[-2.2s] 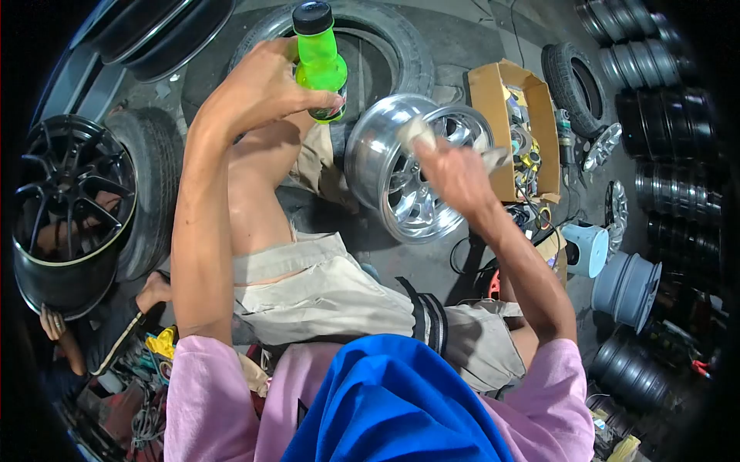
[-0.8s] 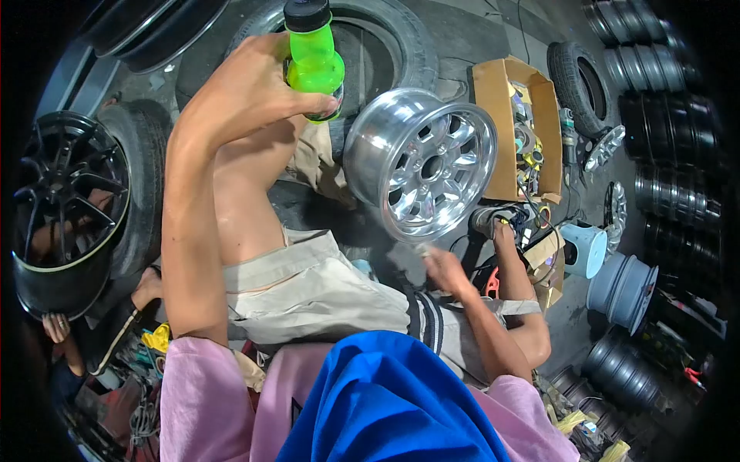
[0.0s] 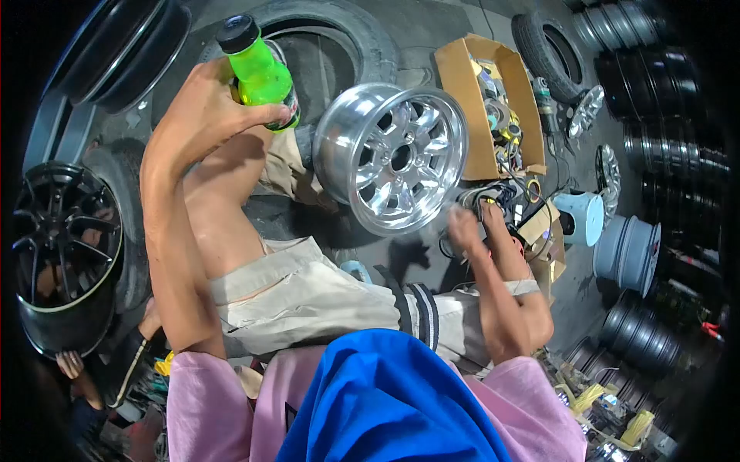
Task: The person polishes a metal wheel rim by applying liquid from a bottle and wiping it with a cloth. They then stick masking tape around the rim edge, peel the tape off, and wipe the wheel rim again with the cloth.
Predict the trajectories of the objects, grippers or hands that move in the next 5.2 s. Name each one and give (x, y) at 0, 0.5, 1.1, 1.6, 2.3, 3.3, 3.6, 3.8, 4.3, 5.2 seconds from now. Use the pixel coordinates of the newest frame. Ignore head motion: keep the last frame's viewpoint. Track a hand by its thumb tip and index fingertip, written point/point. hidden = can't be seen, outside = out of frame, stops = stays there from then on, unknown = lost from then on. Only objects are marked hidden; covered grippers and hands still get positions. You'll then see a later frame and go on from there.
green plastic bottle with black cap: (262, 76) (319, 93) (424, 231) (425, 242) (428, 241) (348, 96) (337, 94) (356, 101) (344, 98) (351, 101)
beige polishing cloth: (451, 215) (414, 222) (494, 247) (484, 263) (495, 269) (389, 214) (392, 217) (378, 210) (373, 214) (402, 231)
left hand: (276, 116)/(266, 77) (337, 134)/(319, 102) (409, 252)/(418, 218) (410, 264)/(414, 229) (412, 259)/(423, 227) (379, 139)/(345, 98) (354, 136)/(333, 92) (382, 143)/(350, 105) (369, 135)/(335, 103) (365, 143)/(347, 94)
right hand: (451, 208)/(450, 216) (422, 210)/(410, 207) (494, 246)/(484, 225) (476, 270)/(470, 260) (500, 273)/(483, 257) (392, 236)/(391, 217) (396, 237)/(396, 224) (372, 223)/(379, 219) (365, 189)/(366, 186) (401, 231)/(393, 226)

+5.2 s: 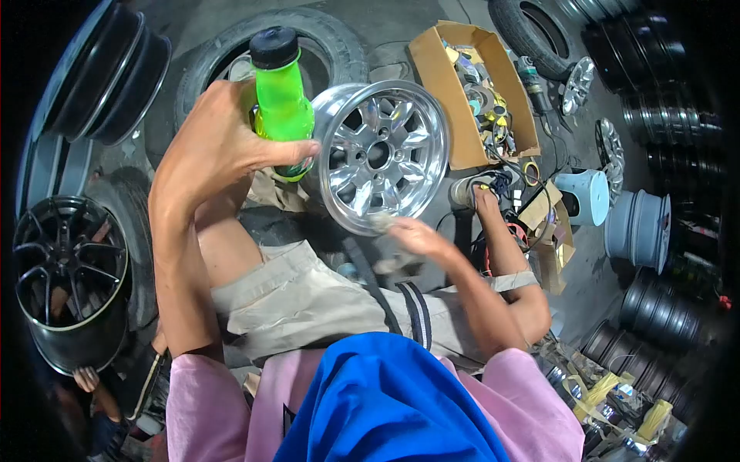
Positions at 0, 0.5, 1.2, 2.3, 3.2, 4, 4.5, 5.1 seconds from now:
beige polishing cloth: (387, 229) (451, 175) (446, 168) (433, 218) (414, 230) (402, 124) (388, 145) (397, 151)
left hand: (300, 147)/(281, 103) (314, 151)/(289, 117) (303, 151)/(281, 111) (293, 142)/(274, 100) (302, 140)/(277, 102) (303, 146)/(280, 114) (313, 152)/(289, 118) (307, 150)/(285, 120)
right hand: (386, 229)/(379, 224) (454, 190)/(446, 174) (437, 175)/(442, 163) (429, 237)/(429, 218) (415, 243)/(417, 233) (401, 142)/(399, 123) (400, 99)/(384, 104) (411, 111)/(403, 115)

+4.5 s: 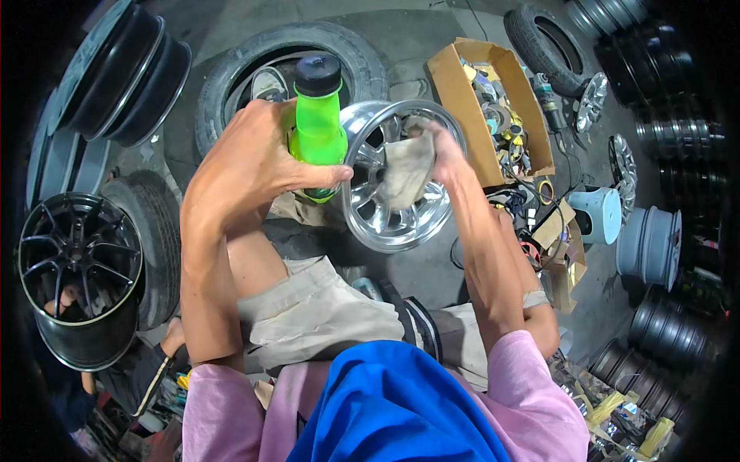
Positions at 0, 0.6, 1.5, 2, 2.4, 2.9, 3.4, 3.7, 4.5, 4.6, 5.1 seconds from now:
beige polishing cloth: (408, 164) (417, 170) (437, 150) (439, 128) (382, 247) (462, 196) (405, 233) (410, 232) (422, 236) (441, 225) (431, 222)
right hand: (421, 119)/(405, 124) (431, 131)/(423, 135) (432, 148)/(438, 150) (441, 145)/(438, 135) (379, 264)/(384, 248) (456, 207)/(456, 198) (407, 246)/(410, 232) (410, 246)/(412, 234) (429, 251)/(425, 234) (441, 243)/(438, 228) (437, 237)/(435, 231)

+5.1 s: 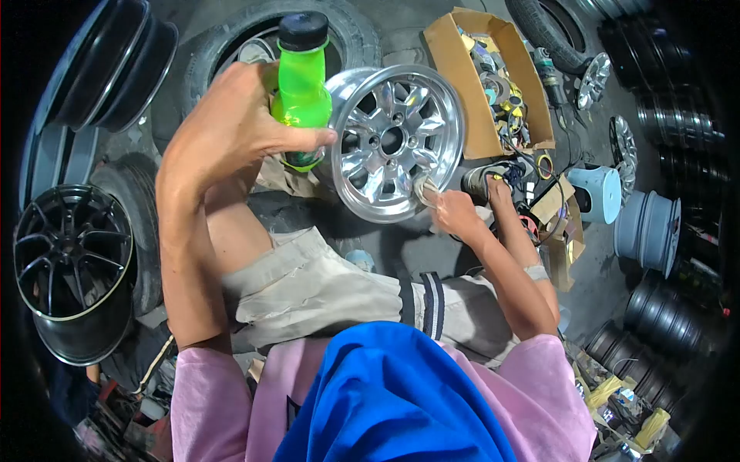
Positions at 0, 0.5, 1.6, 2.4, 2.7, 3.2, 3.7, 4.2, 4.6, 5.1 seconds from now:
green plastic bottle with black cap: (302, 98) (311, 100) (317, 101) (330, 103) (329, 103) (335, 98) (331, 96) (335, 100) (332, 105) (337, 94)
beige polishing cloth: (427, 192) (444, 176) (371, 200) (358, 198) (363, 202) (358, 164) (359, 186) (353, 201) (350, 182) (356, 178)
left hand: (325, 136)/(300, 107) (326, 141)/(304, 105) (337, 143)/(317, 107) (346, 145)/(328, 105) (347, 138)/(332, 97) (353, 133)/(340, 95) (349, 136)/(332, 98) (358, 135)/(337, 101) (352, 141)/(340, 98) (356, 124)/(342, 90)
right hand: (432, 207)/(431, 201) (455, 184)/(447, 178) (378, 220)/(377, 204) (357, 214)/(359, 205) (362, 217)/(363, 208) (360, 193)/(359, 179) (363, 208)/(358, 184) (347, 202)/(344, 196) (346, 185)/(344, 182) (350, 185)/(349, 188)

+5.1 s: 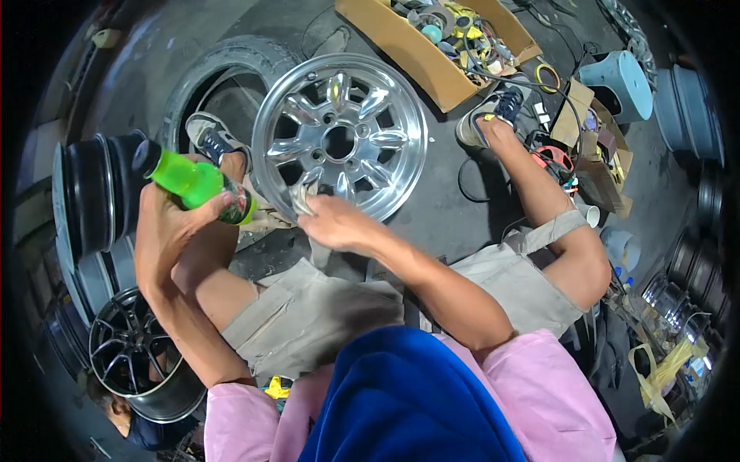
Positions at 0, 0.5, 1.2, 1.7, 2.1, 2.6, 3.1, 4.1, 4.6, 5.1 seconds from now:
green plastic bottle with black cap: (198, 185) (199, 179) (177, 193) (170, 202) (173, 194) (183, 209) (437, 227) (417, 217) stops
beige polishing cloth: (308, 204) (295, 206) (362, 79) (387, 219) (462, 107) (374, 230) (499, 153) (457, 126) (309, 123) (367, 246)
left hand: (224, 197)/(207, 171) (233, 185)/(213, 158) (199, 209)/(177, 184) (183, 226)/(166, 201) (185, 216)/(173, 202) (198, 232)/(182, 209) (442, 256)/(442, 221) (410, 230)/(405, 187) (315, 181)/(323, 173) (302, 272)/(293, 245)
right hand: (299, 218)/(310, 215) (291, 213)/(301, 210) (366, 45)/(350, 49) (370, 231)/(355, 210) (430, 133)/(417, 119) (362, 262)/(346, 239) (507, 176)/(506, 146) (455, 173)/(476, 135) (507, 308)/(524, 298) (544, 292)/(539, 292)

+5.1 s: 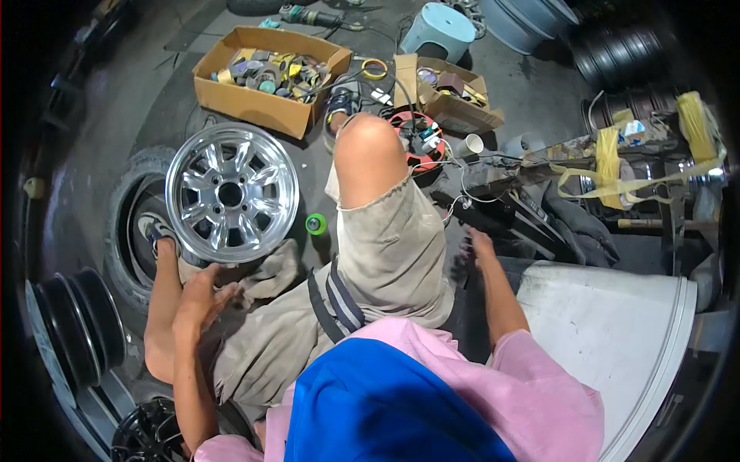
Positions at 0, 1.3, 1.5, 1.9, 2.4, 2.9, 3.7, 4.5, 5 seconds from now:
left hand: (231, 290)/(219, 275) (226, 265)/(218, 265) (228, 266)/(219, 265) (231, 268)/(221, 270) (229, 271)/(220, 273) stops
right hand: (467, 222)/(465, 228) (489, 213)/(488, 222) (482, 219)/(492, 227) (470, 232)/(495, 233) (468, 242)/(492, 225) (472, 236)/(501, 226) (472, 236)/(503, 231) stops

